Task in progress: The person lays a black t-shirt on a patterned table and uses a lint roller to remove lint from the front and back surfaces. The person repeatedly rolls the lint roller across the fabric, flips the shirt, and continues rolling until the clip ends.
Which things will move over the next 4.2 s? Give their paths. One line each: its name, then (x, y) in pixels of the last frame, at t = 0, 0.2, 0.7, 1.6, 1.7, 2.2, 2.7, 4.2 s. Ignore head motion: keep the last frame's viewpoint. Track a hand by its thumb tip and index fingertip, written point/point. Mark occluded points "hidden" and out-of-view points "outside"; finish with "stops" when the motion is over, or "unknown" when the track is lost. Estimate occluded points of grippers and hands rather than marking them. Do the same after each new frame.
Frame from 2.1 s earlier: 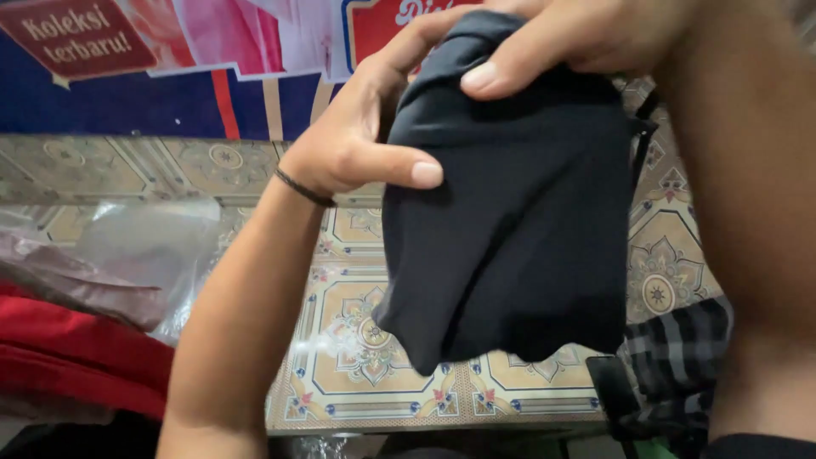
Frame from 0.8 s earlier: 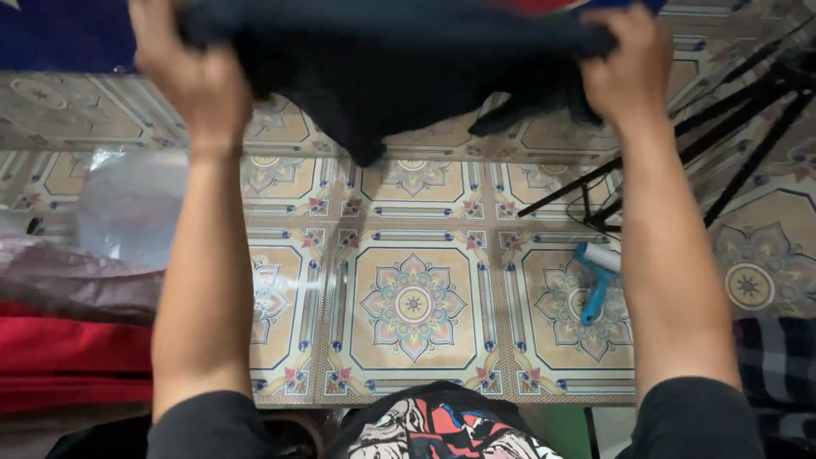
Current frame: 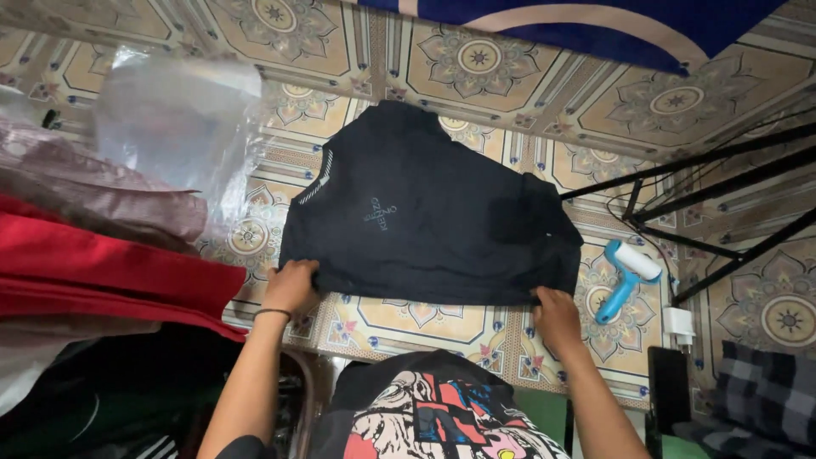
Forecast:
black t-shirt: (427, 223) (425, 227) (425, 255) (408, 268) (407, 274) (397, 270) (397, 259) (414, 246)
left hand: (310, 289)/(321, 267) (306, 311)/(303, 299) (382, 235)/(375, 211) (365, 188)/(373, 162) (368, 193)/(376, 176) (361, 187)/(346, 130) (360, 140)/(360, 145) (366, 197)/(356, 174)
right hand: (541, 307)/(534, 294) (541, 313)/(537, 306) (527, 238)/(540, 226) (459, 216)/(471, 202) (438, 206)/(443, 190) (377, 185)/(372, 170) (392, 142)/(384, 121) (503, 240)/(514, 219)

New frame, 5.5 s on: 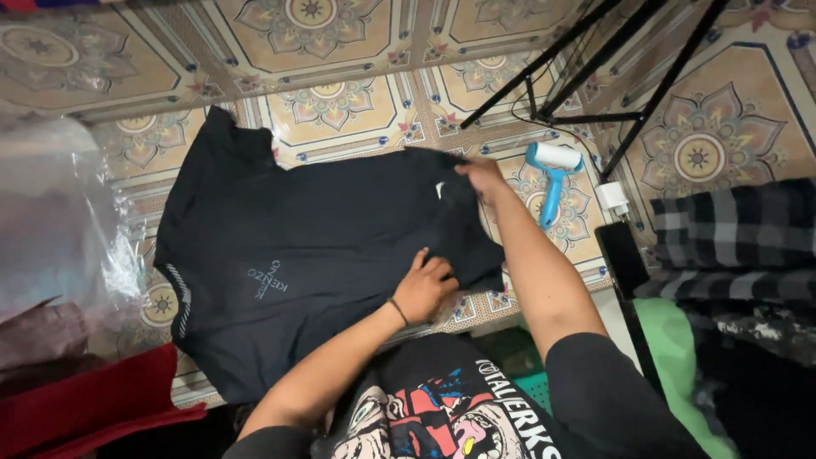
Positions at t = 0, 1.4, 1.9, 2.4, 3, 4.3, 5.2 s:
black t-shirt: (338, 249) (347, 252) (351, 254) (369, 247) (360, 253) (374, 271) (370, 261)
left hand: (454, 293)/(450, 288) (383, 173)/(368, 151) (436, 167)/(458, 149) (437, 99)/(445, 96) (312, 172)/(305, 167) (251, 180)/(244, 176) (271, 162)/(252, 137)
right hand: (452, 173)/(466, 168) (519, 268)/(514, 262) (507, 283)/(507, 282) (520, 317)/(531, 315) (532, 291)/(542, 284) (469, 170)/(471, 163) (441, 185)/(453, 162)

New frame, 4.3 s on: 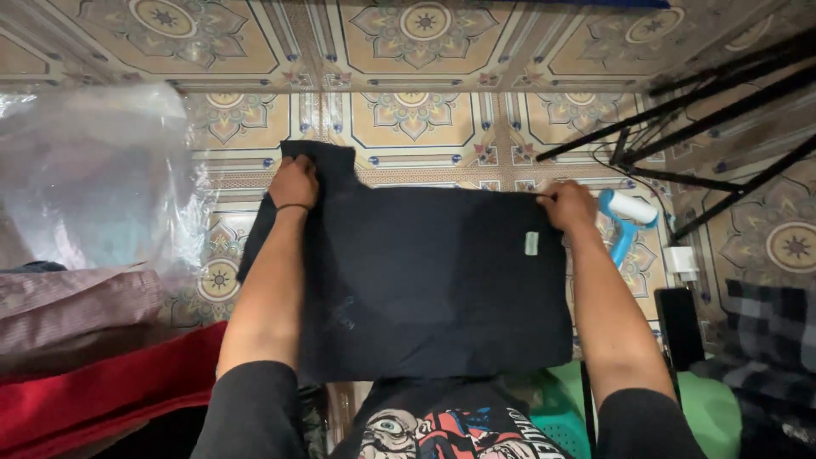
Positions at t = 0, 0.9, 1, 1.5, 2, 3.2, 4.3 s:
blue and white lint roller: (629, 218) (629, 218) (629, 218) (629, 218) (629, 218) (563, 222) (426, 215)
left hand: (318, 172)/(312, 166) (343, 159)/(330, 132) (347, 162)/(334, 137) (376, 184)/(351, 158) (419, 248)/(396, 220) unknown
right hand: (534, 202)/(537, 196) (505, 213)/(521, 192) (506, 212)/(521, 190) (507, 231)/(527, 204) (594, 258)/(626, 239) (599, 243)/(592, 220) (464, 232)/(455, 210)

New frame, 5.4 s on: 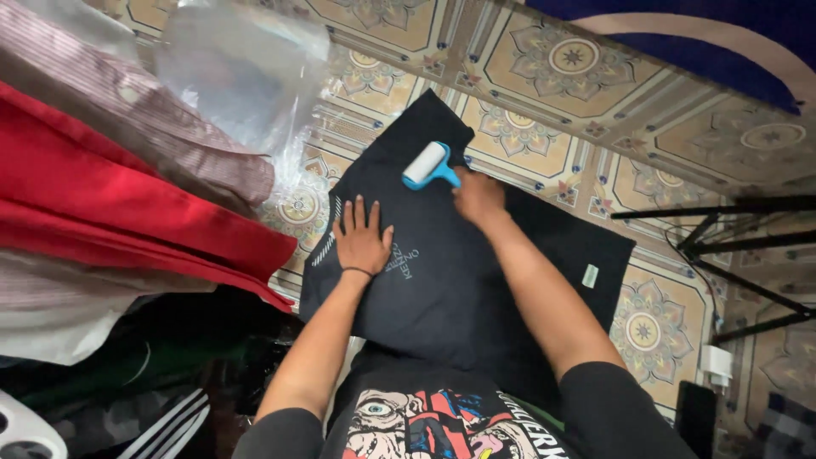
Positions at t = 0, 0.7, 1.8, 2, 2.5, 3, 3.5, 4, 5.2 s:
blue and white lint roller: (431, 167) (467, 152) (400, 174) (367, 161) (376, 197) (384, 205) (477, 258) (552, 297) (583, 189)
left hand: (392, 227)/(375, 205) (391, 225)/(374, 202) (388, 225)/(367, 202) (387, 227)/(358, 199) (353, 228)/(319, 210) (362, 230)/(337, 206) (400, 233)/(393, 215) (452, 259)/(453, 235) (395, 142)/(398, 134)
right hand: (458, 192)/(456, 177) (491, 165)/(487, 149) (430, 189)/(423, 172) (398, 180)/(395, 162) (407, 211)/(403, 195) (412, 229)/(412, 208) (506, 285)/(502, 263) (583, 326)/(578, 304) (606, 223)/(607, 210)

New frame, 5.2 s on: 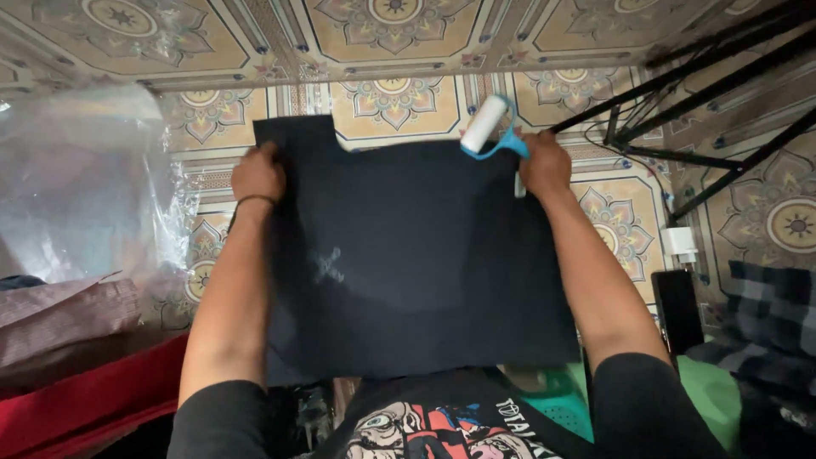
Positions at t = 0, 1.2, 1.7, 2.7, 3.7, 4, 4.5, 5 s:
black t-shirt: (402, 255) (391, 202) (391, 200) (388, 212) stops
blue and white lint roller: (492, 131) (490, 251) (553, 247) (491, 214) (401, 221) (348, 226) (301, 235) (258, 243)
left hand: (281, 170)/(281, 160) (424, 313)/(422, 284) (419, 316)/(415, 314) (387, 281)/(377, 264) (326, 296)/(297, 282) (316, 298)/(289, 289) (292, 307)/(263, 300) (292, 308)/(259, 303)
right hand: (525, 159)/(522, 145) (525, 266)/(526, 255) (572, 266)/(584, 252) (516, 221)/(516, 206) (421, 222)/(421, 206) (379, 231)/(380, 212) (334, 241)/(338, 225) (290, 247)/(294, 233)

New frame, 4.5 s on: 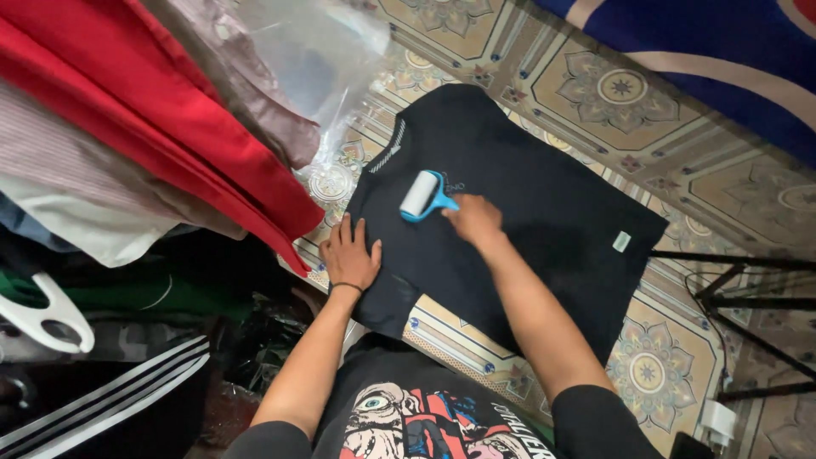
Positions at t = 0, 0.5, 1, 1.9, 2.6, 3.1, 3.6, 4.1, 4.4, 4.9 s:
blue and white lint roller: (426, 196) (389, 181) (418, 210) (396, 228) (437, 261) (485, 301) (550, 344) (600, 336) (606, 344) (616, 337)
left hand: (378, 243)/(361, 223) (378, 245)/(356, 223) (365, 241)/(349, 220) (338, 240)/(336, 232) (360, 260)/(343, 234) (436, 299)/(437, 273) (450, 311)/(452, 308) (494, 346)/(494, 342) (496, 345)/(489, 344) (497, 353)/(496, 349)
right hand: (449, 216)/(455, 208) (410, 199)/(417, 192) (433, 224)/(441, 218) (417, 245)/(426, 237) (455, 288)/(463, 278) (504, 325)/(507, 311) (569, 372)/(569, 357) (583, 370)/(611, 368) (591, 379)/(607, 379) (606, 373)/(621, 373)

